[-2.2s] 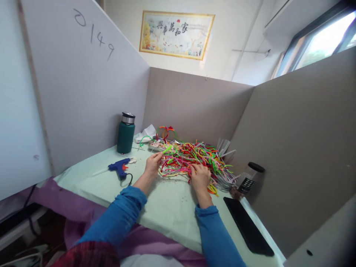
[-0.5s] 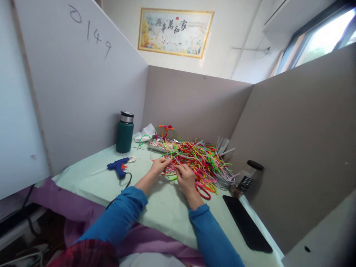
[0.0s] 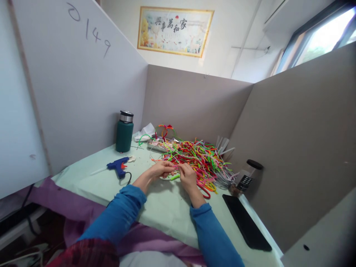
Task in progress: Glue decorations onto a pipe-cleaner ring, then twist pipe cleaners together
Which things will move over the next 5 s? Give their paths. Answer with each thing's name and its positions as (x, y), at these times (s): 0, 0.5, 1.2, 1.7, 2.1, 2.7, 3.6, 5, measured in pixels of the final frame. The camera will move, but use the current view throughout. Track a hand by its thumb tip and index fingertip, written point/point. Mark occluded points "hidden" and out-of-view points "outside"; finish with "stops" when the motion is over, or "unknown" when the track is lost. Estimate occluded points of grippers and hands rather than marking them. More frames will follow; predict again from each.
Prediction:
left hand: (176, 169)/(175, 170) (173, 173)/(174, 175) (171, 167)/(173, 166) (167, 161)/(168, 166) (174, 171)/(174, 175) (173, 172)/(175, 174) (175, 169)/(174, 174) (175, 174)/(175, 173)
right hand: (180, 168)/(176, 168) (180, 167)/(177, 169) (181, 166)/(179, 166) (174, 167)/(172, 167) (183, 162)/(180, 166) (183, 161)/(180, 171) (189, 160)/(183, 165) (191, 161)/(188, 163)

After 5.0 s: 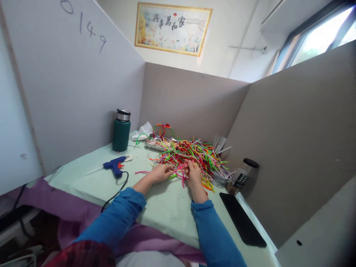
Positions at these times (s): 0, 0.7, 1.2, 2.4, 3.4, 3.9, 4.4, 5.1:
long pink pipe cleaner: (171, 170) (167, 171) (166, 171) (178, 168) (180, 166) (181, 164) (183, 165) (185, 159)

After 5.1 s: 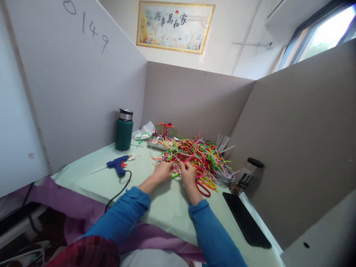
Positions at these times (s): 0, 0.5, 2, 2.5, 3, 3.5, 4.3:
short folded lime-green pipe cleaner: (175, 175) (175, 175) (175, 175) (175, 175) (175, 175) (175, 175) (166, 149)
long pink pipe cleaner: (188, 158) (180, 155) (203, 159) (195, 163) (196, 170) (199, 172) (199, 171)
left hand: (174, 170)/(173, 172) (178, 165)/(174, 167) (178, 166)/(175, 172) (175, 166)/(172, 172) (174, 166)/(172, 173) (173, 176)/(170, 175) (161, 154)/(162, 154)
right hand: (183, 162)/(184, 169) (181, 162)/(179, 162) (187, 160)/(187, 166) (186, 161)/(189, 171) (177, 166)/(175, 167) (182, 165)/(181, 166) (182, 170)/(183, 172)

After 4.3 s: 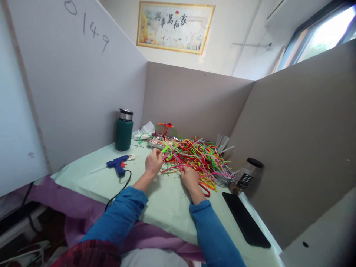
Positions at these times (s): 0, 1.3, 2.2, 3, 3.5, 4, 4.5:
short folded lime-green pipe cleaner: (165, 149) (181, 157) stops
long pink pipe cleaner: (199, 171) (193, 178) (194, 180) stops
left hand: (161, 154)/(161, 154) (176, 159)/(174, 157) (175, 159)/(175, 158) (175, 159)/(175, 158) (174, 157)/(172, 159) (176, 160)/(174, 160) (177, 160)/(176, 160)
right hand: (182, 170)/(182, 172) (177, 161)/(176, 163) (176, 161)/(174, 163) (176, 161)/(175, 164) (175, 162)/(174, 164) (176, 163)/(176, 167) (179, 160)/(178, 167)

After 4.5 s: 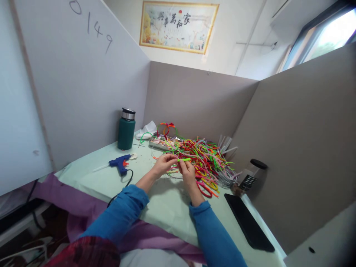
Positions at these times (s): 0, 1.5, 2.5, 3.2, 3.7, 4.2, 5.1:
short folded lime-green pipe cleaner: (184, 159) (185, 158) (180, 153) (180, 155) (180, 155) stops
long pink pipe cleaner: (197, 182) (198, 180) (206, 172) (211, 174) (213, 173) (218, 174) (167, 205)
right hand: (181, 160)/(180, 167) (181, 160)/(180, 165) (182, 159)/(178, 165) (182, 160)/(178, 161) (178, 162)/(175, 162) (179, 163)/(175, 162) (181, 162)/(178, 158)

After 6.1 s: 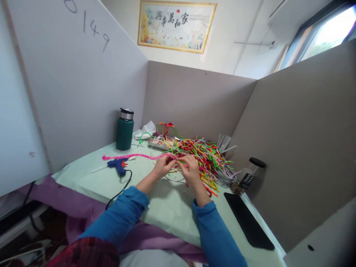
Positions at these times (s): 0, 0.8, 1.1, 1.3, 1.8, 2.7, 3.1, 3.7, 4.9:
short folded lime-green pipe cleaner: (181, 162) hidden hidden hidden hidden (180, 161) (181, 161) (180, 154) (179, 153)
long pink pipe cleaner: (139, 155) (136, 172) (152, 137) (162, 138) (161, 137) (175, 152) (175, 155) (185, 155) (212, 143)

